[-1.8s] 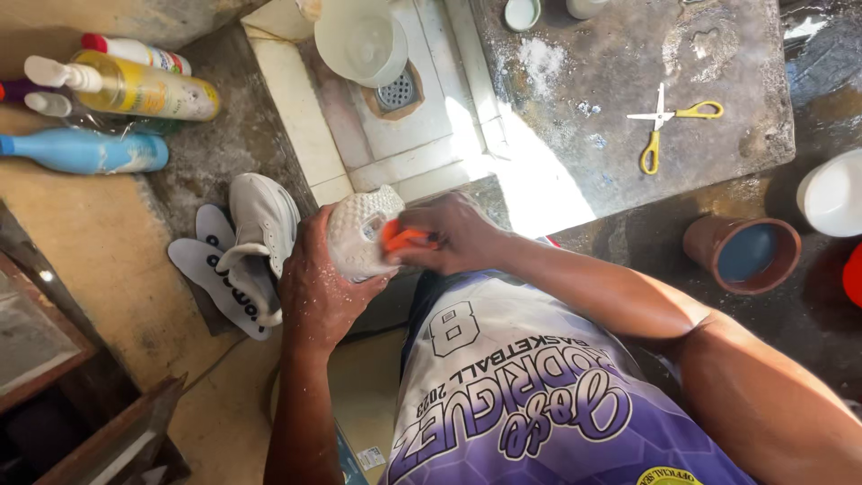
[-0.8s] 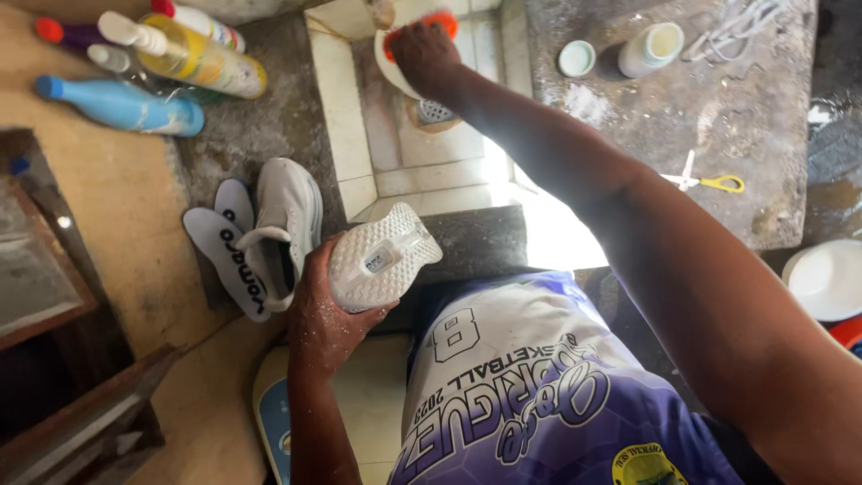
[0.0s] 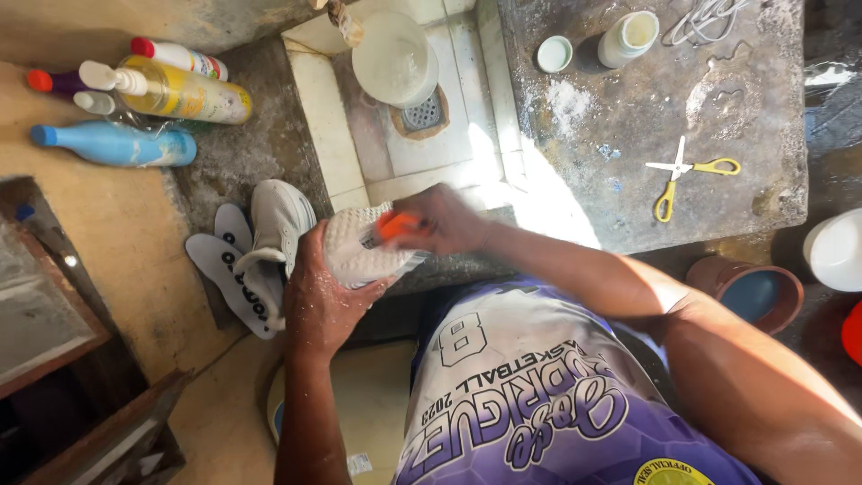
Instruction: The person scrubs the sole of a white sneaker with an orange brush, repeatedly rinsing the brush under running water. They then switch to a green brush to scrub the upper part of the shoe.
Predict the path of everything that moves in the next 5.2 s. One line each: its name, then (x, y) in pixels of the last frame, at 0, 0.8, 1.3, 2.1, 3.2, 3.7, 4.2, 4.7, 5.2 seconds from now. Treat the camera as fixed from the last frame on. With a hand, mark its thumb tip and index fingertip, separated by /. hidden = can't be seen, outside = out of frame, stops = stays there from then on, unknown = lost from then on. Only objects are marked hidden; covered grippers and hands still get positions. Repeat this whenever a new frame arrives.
white sneaker: (366, 245) (363, 255) (366, 268) (375, 273) (354, 282) (346, 274) (359, 261) (342, 265) (349, 278)
orange scrub brush: (399, 226) (402, 246) (390, 220) (386, 232) (389, 235) (346, 269) (326, 317) (385, 267) (326, 267)
left hand: (387, 278)/(326, 217) (394, 290)/(330, 232) (385, 303)/(323, 241) (390, 307)/(336, 237) (371, 326)/(305, 264) (374, 321)/(311, 258) (381, 320)/(326, 259) (371, 307)/(303, 248) (379, 312)/(324, 246)
right hand: (373, 256)/(370, 229) (377, 284)/(383, 254) (376, 254)/(378, 236) (371, 274)/(370, 244) (364, 270)/(362, 259) (357, 299)/(349, 276) (341, 327)/(340, 298) (359, 313)/(356, 289) (346, 303)/(346, 273)

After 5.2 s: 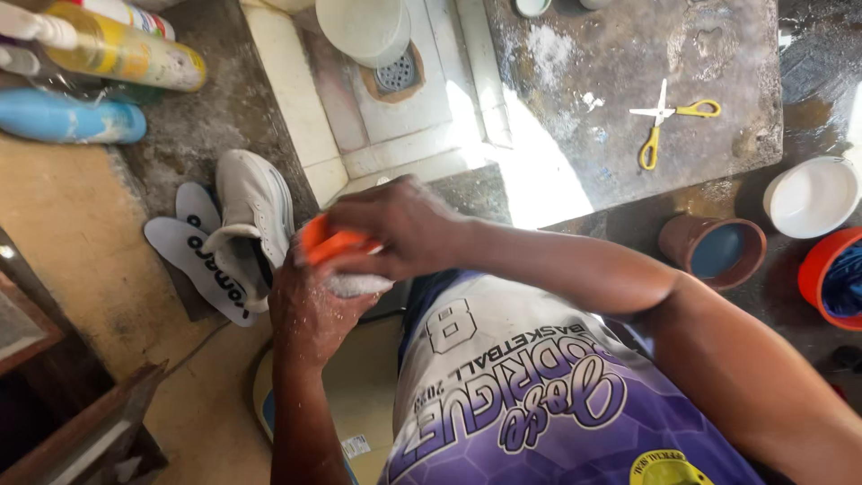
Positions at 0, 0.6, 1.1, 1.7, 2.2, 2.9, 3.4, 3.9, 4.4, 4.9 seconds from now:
white sneaker: (353, 256) (370, 256) (349, 255) (359, 258) (358, 270) (361, 267) (338, 257) (340, 260) (347, 259) (357, 239)
orange scrub brush: (331, 241) (394, 199) (365, 190) (387, 191) (366, 215) (389, 191) (350, 278) (374, 260) (395, 239) (388, 269)
left hand: (382, 293)/(329, 221) (385, 302)/(328, 227) (371, 310)/(306, 246) (376, 315)/(308, 255) (377, 316)/(311, 249) (376, 314)/(306, 251) (362, 306)/(291, 254) (363, 304)/(292, 256) (377, 303)/(307, 239) (390, 298)/(325, 227)
right hand: (352, 279)/(351, 249) (367, 228)/(372, 214) (376, 226)/(373, 217) (361, 223)/(359, 215) (354, 240)/(354, 223) (368, 217)/(384, 210) (375, 273)/(366, 255) (366, 287)/(358, 268) (372, 282)/(365, 256) (400, 287)/(396, 264)

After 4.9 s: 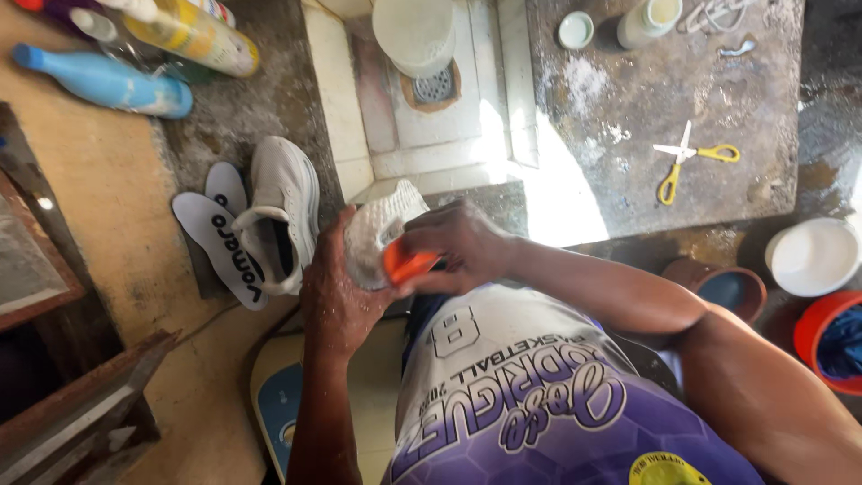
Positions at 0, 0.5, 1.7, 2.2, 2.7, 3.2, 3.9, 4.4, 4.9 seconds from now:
white sneaker: (381, 232) (398, 243) (402, 267) (387, 249) (385, 243) (410, 199) (411, 166) (398, 239) (393, 250)
orange scrub brush: (408, 263) (399, 195) (403, 224) (432, 210) (457, 163) (456, 174) (455, 100) (416, 174) (458, 90)
left hand: (407, 292)/(352, 217) (408, 293)/(365, 207) (417, 306)/(380, 229) (403, 300)/(352, 228) (397, 296)/(338, 238) (422, 287)/(437, 247) (408, 251)/(333, 204) (395, 286)/(358, 194) (401, 307)/(344, 229)
right hand: (419, 281)/(416, 260) (376, 255)/(379, 222) (394, 226)/(399, 208) (411, 239)/(409, 221) (457, 171)/(461, 180) (456, 127)/(438, 151) (443, 213)/(451, 110) (431, 281)/(408, 190) (451, 107)/(460, 105)

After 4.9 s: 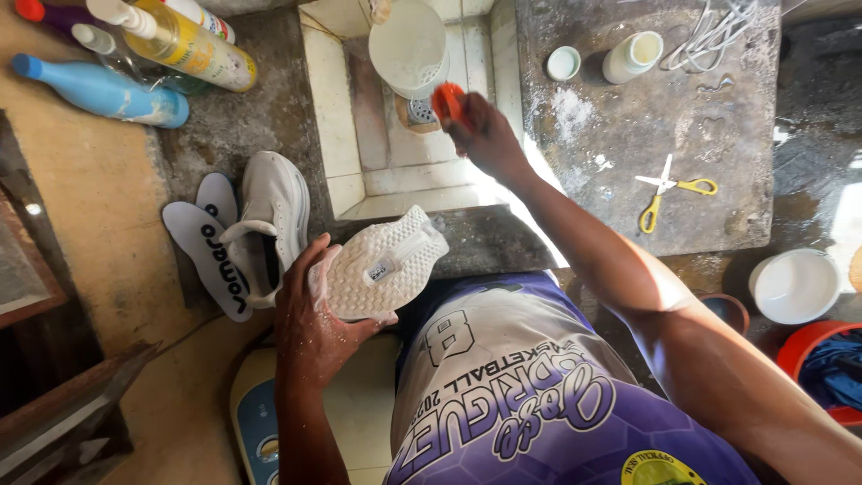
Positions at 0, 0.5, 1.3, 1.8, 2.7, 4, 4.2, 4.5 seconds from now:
white sneaker: (382, 267) (376, 264) (385, 244) (389, 241) (401, 251) (410, 263) (416, 273) (416, 272)
orange scrub brush: (450, 106) (554, 119) (429, 132) (427, 232) (450, 242) (458, 251) (422, 233) (430, 228)
left hand: (389, 323)/(333, 246) (381, 322)/(325, 244) (393, 294)/(334, 217) (408, 287)/(343, 215) (414, 297)/(354, 222) (418, 311)/(364, 238) (423, 319)/(382, 241) (419, 320)/(378, 238)
right hand: (443, 123)/(451, 120) (546, 121)/(552, 107) (413, 138)/(418, 135) (410, 261)/(404, 245) (420, 273)/(415, 259) (433, 268)/(435, 256) (418, 255)/(420, 239) (409, 248)/(417, 237)

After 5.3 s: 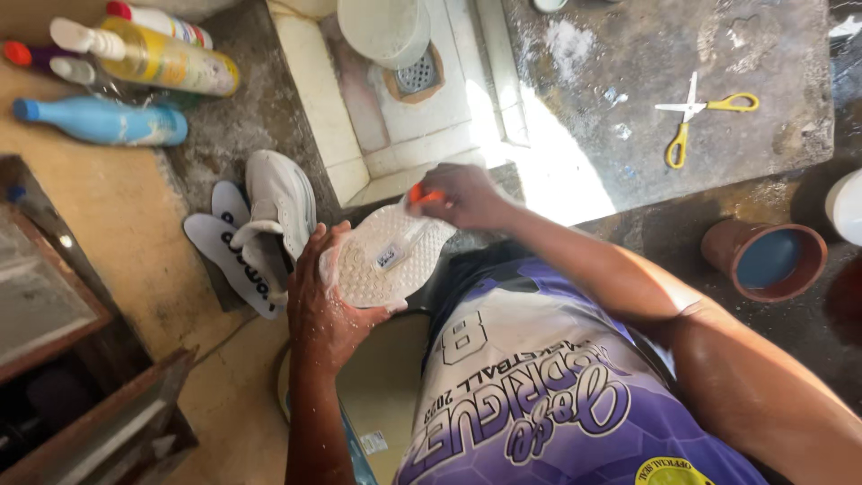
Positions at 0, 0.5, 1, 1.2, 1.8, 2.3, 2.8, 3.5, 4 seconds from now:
white sneaker: (389, 256) (381, 264) (385, 259) (386, 252) (396, 246) (411, 239) (405, 232) (403, 227) (420, 240)
orange scrub brush: (424, 198) (364, 237) (409, 214) (432, 188) (385, 243) (450, 200) (439, 220) (441, 237) (441, 210)
left hand: (399, 308)/(340, 227) (396, 312)/(345, 227) (394, 311)/(343, 230) (401, 312)/(347, 230) (430, 293)/(384, 208) (438, 287)/(381, 198) (428, 279)/(376, 194) (437, 280)/(391, 196) (447, 284)/(413, 190)
right hand: (409, 216)/(412, 204) (379, 251)/(385, 232) (392, 232)/(397, 219) (426, 203)/(429, 205) (399, 257)/(405, 235) (420, 213)/(429, 199) (413, 253)/(415, 236) (439, 264)/(442, 241) (418, 253)/(419, 223)

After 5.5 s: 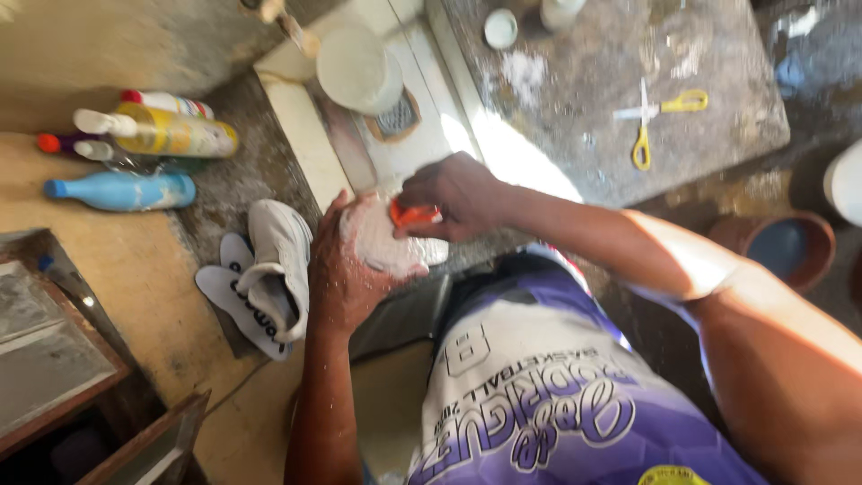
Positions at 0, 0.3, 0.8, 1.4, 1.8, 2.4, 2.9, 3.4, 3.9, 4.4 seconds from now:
white sneaker: (393, 236) (382, 245) (381, 241) (389, 255) (375, 250) (360, 245) (382, 240) (386, 249) (394, 249) (400, 249)
orange scrub brush: (414, 214) (424, 244) (424, 238) (390, 222) (388, 57) (378, 96) (377, 183) (364, 223) (390, 227) (394, 214)
left hand: (417, 273)/(365, 199) (410, 275)/(357, 201) (407, 275)/(354, 200) (410, 290)/(362, 209) (401, 296)/(334, 225) (390, 286)/(317, 217) (403, 277)/(341, 207) (414, 280)/(372, 223) (419, 276)/(367, 203) (420, 276)/(371, 202)
right hand: (395, 259)/(396, 239) (408, 263)/(413, 242) (403, 258)/(416, 240) (382, 249)/(382, 226) (369, 84)/(367, 74) (359, 111)/(376, 94) (353, 228)/(358, 206) (375, 248)/(376, 220) (384, 253)/(385, 227) (380, 260)/(382, 229)

